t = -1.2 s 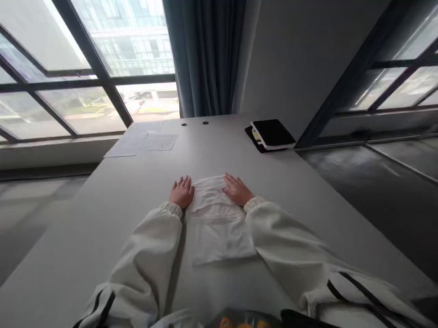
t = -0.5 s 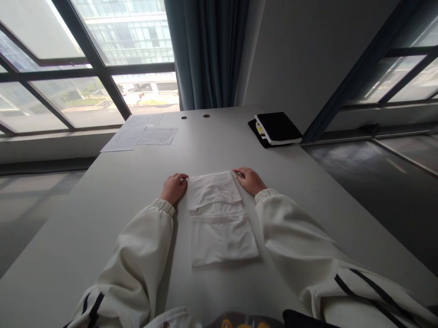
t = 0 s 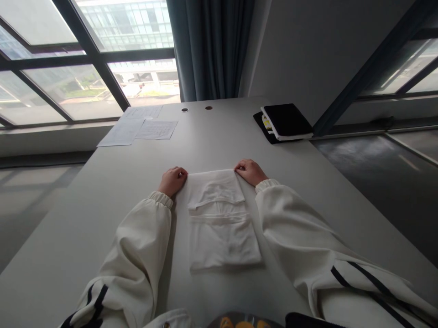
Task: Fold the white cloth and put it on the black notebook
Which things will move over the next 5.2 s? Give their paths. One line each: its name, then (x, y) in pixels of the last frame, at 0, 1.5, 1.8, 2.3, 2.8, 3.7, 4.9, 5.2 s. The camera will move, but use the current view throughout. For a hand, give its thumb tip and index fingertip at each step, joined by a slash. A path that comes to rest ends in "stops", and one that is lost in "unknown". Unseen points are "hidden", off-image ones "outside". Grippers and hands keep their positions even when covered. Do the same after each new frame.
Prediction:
white cloth: (220, 216) (219, 215) (218, 217) (218, 218) (217, 221) (215, 197) stops
left hand: (184, 176)/(187, 176) (206, 191)/(212, 183) (208, 270)/(221, 241) (192, 255)/(209, 247) (194, 247)/(202, 243) (189, 182)/(188, 188) (213, 195)/(215, 181) (214, 198)/(216, 184)
right hand: (237, 170)/(235, 171) (230, 201)/(222, 189) (244, 257)/(229, 233) (252, 242)/(235, 237) (253, 244)/(243, 240) (235, 180)/(237, 185) (226, 187)/(229, 176) (228, 186)/(230, 176)

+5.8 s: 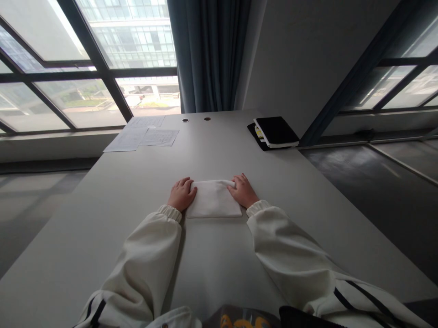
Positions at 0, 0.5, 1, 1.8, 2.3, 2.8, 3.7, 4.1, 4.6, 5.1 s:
white cloth: (214, 199) (214, 199) (214, 199) (210, 196) (213, 196) (213, 197) (210, 213) stops
left hand: (195, 188)/(194, 182) (193, 189)/(193, 184) (194, 184)/(194, 182) (188, 182)/(185, 178) (211, 196)/(213, 184) (204, 190)/(201, 180) (204, 192)/(199, 195) (206, 193)/(204, 185) (204, 189)/(206, 185) (204, 189)/(206, 186)
right hand: (228, 186)/(229, 183) (229, 185)/(231, 176) (230, 183)/(230, 176) (228, 188)/(225, 180) (229, 186)/(227, 180) (220, 191)/(224, 177) (216, 198)/(208, 190) (219, 193)/(214, 187) (221, 196)/(213, 189) (220, 199)/(212, 191)

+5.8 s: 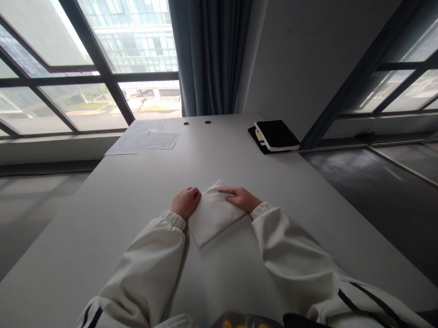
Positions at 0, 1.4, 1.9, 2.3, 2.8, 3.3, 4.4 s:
white cloth: (215, 213) hidden (280, 128) stops
left hand: (199, 193)/(199, 197) (193, 191)/(193, 189) stops

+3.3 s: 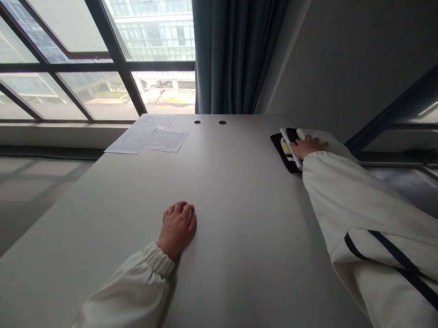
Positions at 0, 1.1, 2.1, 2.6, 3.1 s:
white cloth: (320, 142) (322, 146) (328, 151) stops
left hand: (192, 215)/(193, 211) (192, 216)/(193, 211) (201, 205)/(200, 191) (201, 222)/(199, 203) (196, 248)/(200, 225)
right hand: (291, 142)/(298, 143) (289, 149)/(291, 141) (232, 217)/(233, 199) (217, 227)/(224, 206) (221, 246)/(220, 221)

